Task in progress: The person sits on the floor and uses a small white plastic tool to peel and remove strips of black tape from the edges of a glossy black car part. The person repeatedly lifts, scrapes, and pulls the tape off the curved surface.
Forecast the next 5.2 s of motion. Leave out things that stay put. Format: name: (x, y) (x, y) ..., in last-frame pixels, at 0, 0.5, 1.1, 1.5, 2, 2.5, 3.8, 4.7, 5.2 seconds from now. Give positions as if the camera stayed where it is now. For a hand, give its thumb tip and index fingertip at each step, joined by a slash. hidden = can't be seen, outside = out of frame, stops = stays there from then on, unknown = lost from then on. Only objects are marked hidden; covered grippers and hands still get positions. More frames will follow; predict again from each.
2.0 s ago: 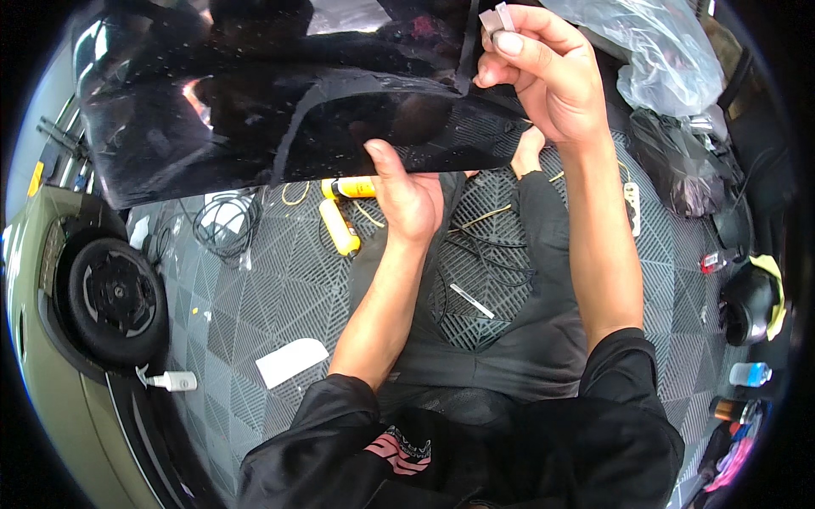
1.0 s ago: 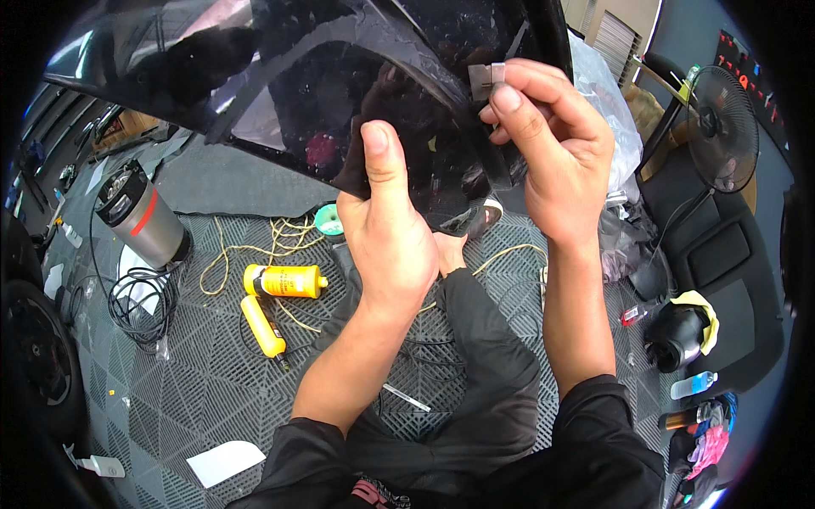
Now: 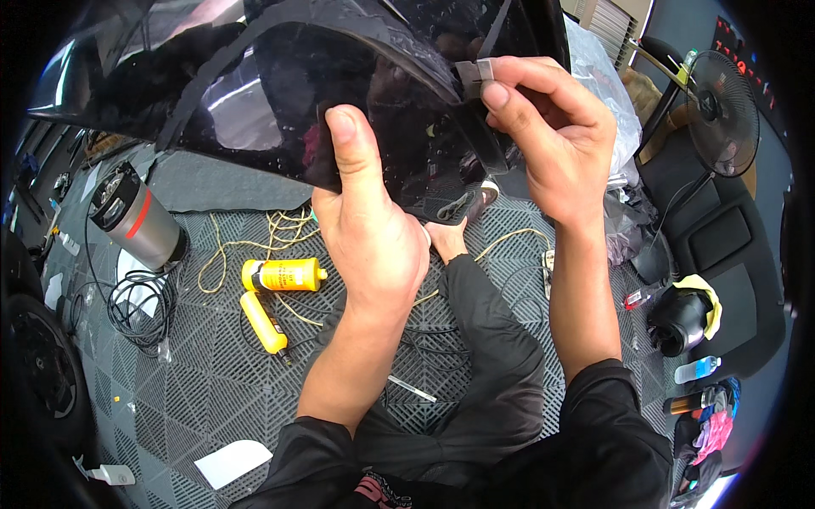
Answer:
glossy black car body panel: (331, 57) (328, 56) (325, 55) (327, 55) (329, 57) (327, 58) (326, 64) (338, 18) outside
small razor blade scraper: (475, 76) (461, 72) (453, 69) (455, 68) (453, 69) (448, 70) (440, 73) (412, 65) (256, 56)
right hand: (487, 94)/(485, 70) (478, 91)/(476, 65) (472, 87)/(472, 63) (473, 87)/(475, 63) (471, 86)/(471, 65) (467, 87)/(470, 69) (458, 87)/(463, 76) (430, 77)/(427, 38) (278, 59)/(275, 21)

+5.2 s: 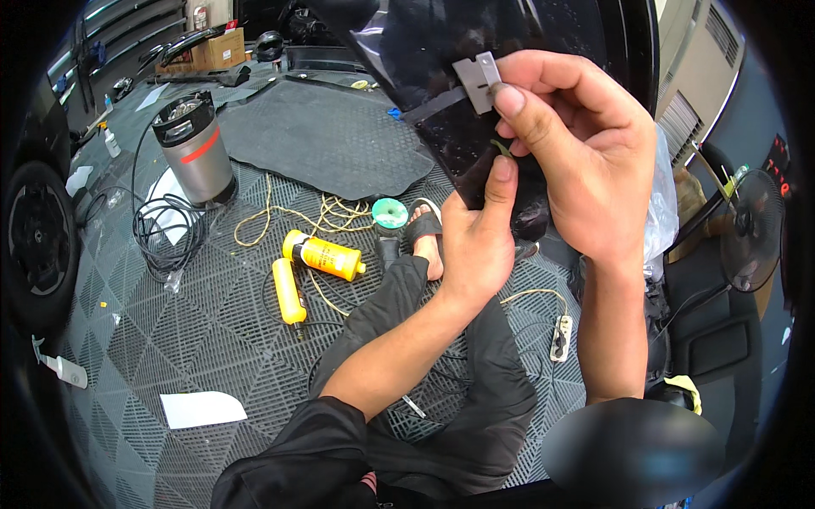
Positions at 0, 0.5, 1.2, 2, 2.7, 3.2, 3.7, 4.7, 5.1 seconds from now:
glossy black car body panel: (509, 38) (503, 49) (502, 54) (496, 62) (492, 65) (492, 67) (494, 68) (498, 72) (499, 74)
small razor blade scraper: (479, 80) (430, 80) (420, 73) (409, 78) (401, 86) (404, 89) (409, 90) stops
left hand: (501, 156)/(522, 138) (508, 152)/(527, 147) (507, 150)/(526, 147) (503, 154)/(522, 140) (502, 157)/(522, 146) (506, 160)/(525, 155) stops
right hand: (499, 95)/(498, 63) (480, 70)/(460, 48) (464, 62)/(445, 47) (445, 58)/(430, 40) (440, 74)/(418, 59) (444, 73)/(423, 61) (454, 80)/(432, 65) stops

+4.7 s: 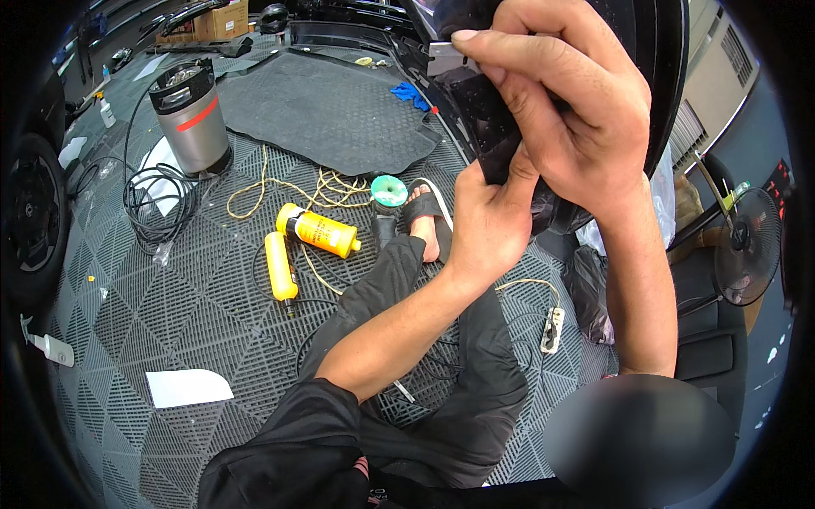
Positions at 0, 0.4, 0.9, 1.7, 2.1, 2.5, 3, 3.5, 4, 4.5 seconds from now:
glossy black car body panel: (527, 53) (528, 55) (527, 56) (527, 56) (528, 58) (527, 59) (525, 59) (511, 46) (526, 51) (510, 63)
small razor blade scraper: (448, 57) (450, 59) (446, 59) (448, 59) (448, 60) (448, 60) (443, 89) (571, 17) hidden hidden
left hand: (533, 144)/(546, 141) (535, 145)/(548, 141) (534, 144)/(548, 141) (535, 145)/(547, 143) (535, 145)/(547, 149) (535, 143)/(546, 143) (530, 142)/(541, 155) (512, 108)/(531, 137) (514, 120)/(522, 113) (488, 107)/(415, 89)

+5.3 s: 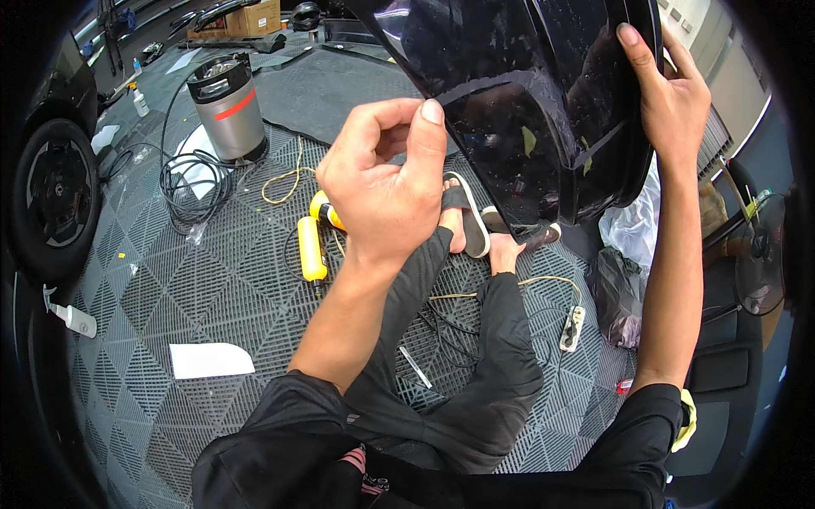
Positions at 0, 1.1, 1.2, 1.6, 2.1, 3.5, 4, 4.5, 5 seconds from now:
glossy black car body panel: (516, 70) (493, 103) (497, 96) (540, 108) (547, 115) (547, 106) (548, 108) (541, 104) (539, 105)
small razor blade scraper: hidden hidden hidden (665, 199) (618, 189) (614, 141) (615, 138) (611, 133) (607, 133)
left hand: (427, 107)/(417, 107) (467, 142)/(485, 114) (472, 132)/(493, 107) (496, 96)/(527, 84) (492, 86)/(515, 78) (474, 81)/(501, 82) (475, 85)/(507, 74) (470, 78)/(494, 75) (466, 77)/(487, 72)
right hand: (625, 37)/(642, 25) (656, 77)/(677, 59) (693, 101)/(705, 77) (654, 205)/(674, 191) (608, 199)/(612, 185) (614, 155)/(621, 148) (614, 150)/(627, 141) (614, 146)/(624, 137) (612, 147)/(621, 136)

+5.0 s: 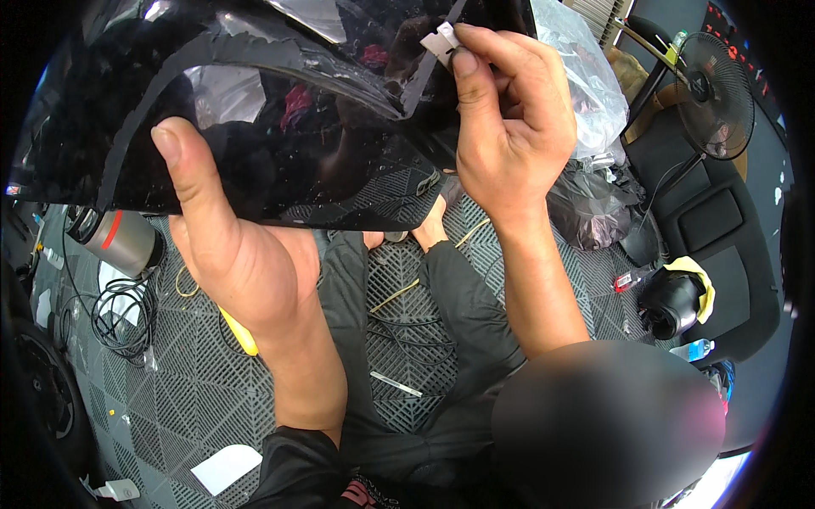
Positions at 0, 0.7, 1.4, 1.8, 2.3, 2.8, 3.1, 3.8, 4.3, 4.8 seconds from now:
glossy black car body panel: (297, 74) (298, 78) (296, 82) (296, 83) (295, 85) stops
small razor blade scraper: (441, 43) (432, 44) (424, 47) (422, 48) (417, 50) (413, 53) (410, 54) (404, 58) (397, 63) (397, 67)
left hand: (150, 140)/(206, 88) (150, 138)/(204, 86) (146, 138)/(198, 92) (144, 137)/(197, 92) (142, 139)/(195, 94) (140, 136)/(196, 92) (144, 134)/(197, 91) (140, 139)/(179, 88) stops
right hand: (461, 58)/(463, 35) (448, 58)/(451, 33) (443, 60)/(442, 34) (441, 58)/(440, 36) (443, 57)/(444, 38) (441, 59)/(442, 38) (438, 61)/(439, 40) (423, 64)/(429, 44) (417, 69)/(425, 50) (416, 72)/(425, 57)

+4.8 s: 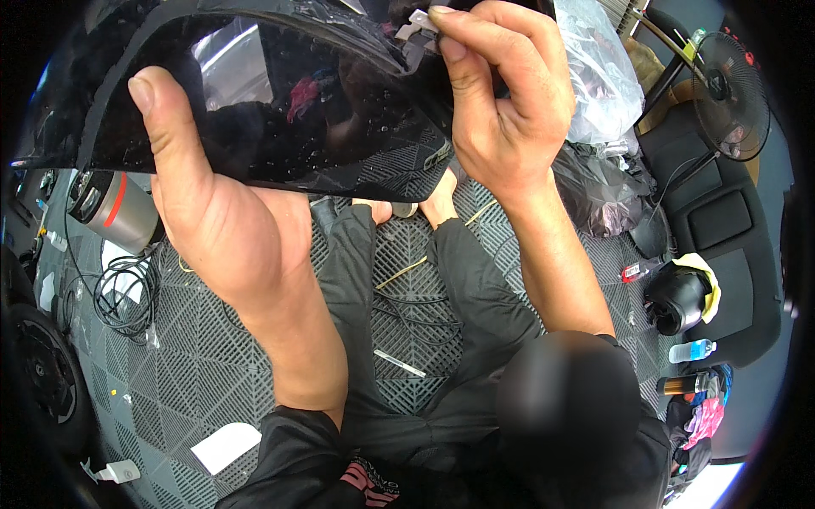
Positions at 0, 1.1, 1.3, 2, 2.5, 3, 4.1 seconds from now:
glossy black car body panel: (306, 48) (290, 40) (299, 41) (310, 35) (307, 41) (230, 73) (248, 104)
small razor blade scraper: (416, 27) (453, 69) (503, 45) (430, 132) (487, 85) (480, 91) (482, 68)
left hand: (134, 94)/(177, 42) (116, 92)/(178, 43) (127, 86)/(187, 43) (122, 88)/(161, 39) (126, 87)/(180, 37) (150, 177)/(181, 112) (270, 164)/(300, 121)
right hand: (436, 33)/(448, 17) (475, 71)/(471, 44) (531, 60)/(516, 30) (448, 139)/(444, 106) (471, 111)/(480, 95) (445, 115)/(446, 95) (506, 44)/(457, 61)

